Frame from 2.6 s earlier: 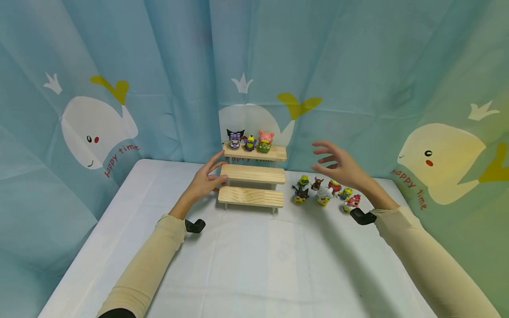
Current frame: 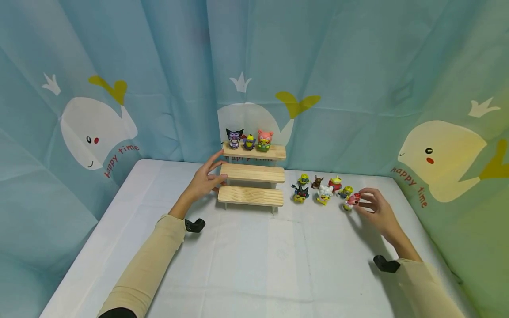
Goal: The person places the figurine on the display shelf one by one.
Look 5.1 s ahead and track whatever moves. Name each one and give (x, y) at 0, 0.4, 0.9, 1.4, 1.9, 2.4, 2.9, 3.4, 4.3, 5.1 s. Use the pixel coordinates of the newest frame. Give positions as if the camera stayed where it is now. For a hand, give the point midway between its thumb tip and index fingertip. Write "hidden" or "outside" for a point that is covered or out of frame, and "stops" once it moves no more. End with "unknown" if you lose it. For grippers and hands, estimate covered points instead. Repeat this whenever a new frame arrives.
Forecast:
pink bear figurine: (352, 201) (352, 201) (352, 201) (352, 201) (359, 197) (361, 188) (348, 179) (315, 166) (256, 158) (238, 160)
right hand: (367, 199) (366, 200) (366, 199) (365, 198) (372, 193) (374, 187) (360, 176) (327, 164) (268, 153) (250, 155)

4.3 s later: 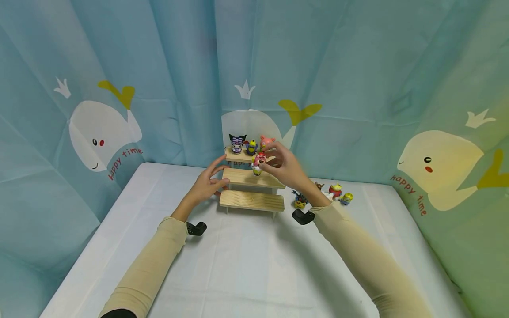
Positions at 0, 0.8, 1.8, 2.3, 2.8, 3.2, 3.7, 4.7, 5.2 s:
pink bear figurine: (258, 163) (240, 164) stops
right hand: (270, 158) (252, 159) (248, 162) (248, 161) (255, 164) (271, 169) (300, 176) (338, 191) (343, 197)

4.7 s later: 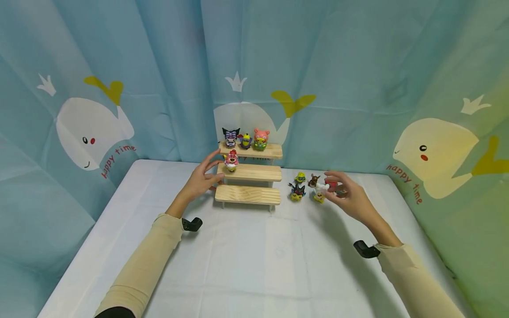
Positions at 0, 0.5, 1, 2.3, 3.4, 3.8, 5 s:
white and yellow figurine: (321, 193) (321, 193) (321, 193) (319, 193) (323, 191) (325, 182) (306, 164)
right hand: (334, 184) (339, 189) (334, 191) (330, 194) (333, 189) (336, 181) (316, 164)

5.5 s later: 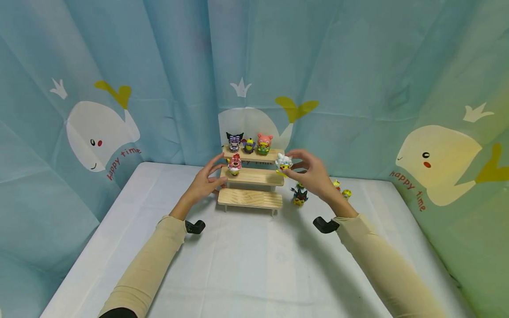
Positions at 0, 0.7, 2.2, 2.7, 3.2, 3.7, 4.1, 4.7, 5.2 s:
white and yellow figurine: (283, 164) (259, 168) (250, 169) stops
right hand: (294, 164) (269, 166) (260, 166) (259, 166) (264, 166) (277, 170) (289, 172) (305, 180) (318, 187)

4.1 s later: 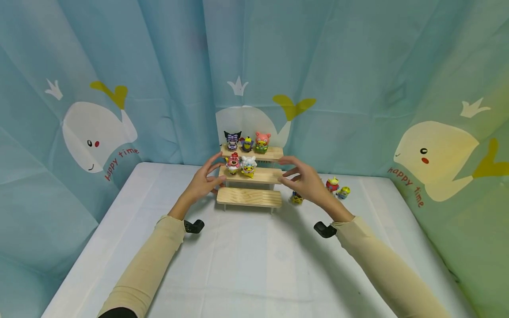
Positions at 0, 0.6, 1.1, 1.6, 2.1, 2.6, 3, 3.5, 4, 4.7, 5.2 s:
black and yellow figurine: (297, 197) (297, 197) (297, 197) (297, 197) (297, 197) (298, 193) (298, 193) (298, 193) (299, 194) (303, 192) (310, 189)
right hand: (288, 170) (304, 178) (316, 185) (316, 190) (312, 193) (308, 194) (308, 194) (308, 195) (308, 195) (312, 191) (318, 187)

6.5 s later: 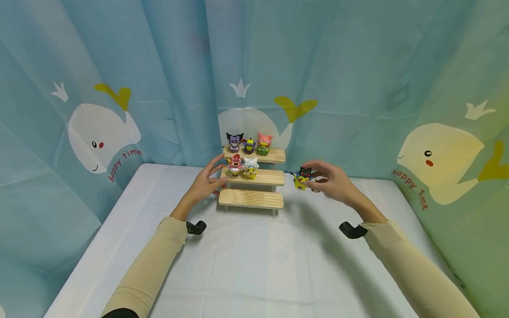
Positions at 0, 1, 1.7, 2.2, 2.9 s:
black and yellow figurine: (303, 178) (272, 170) (266, 170) stops
right hand: (313, 176) (282, 168) (276, 167) stops

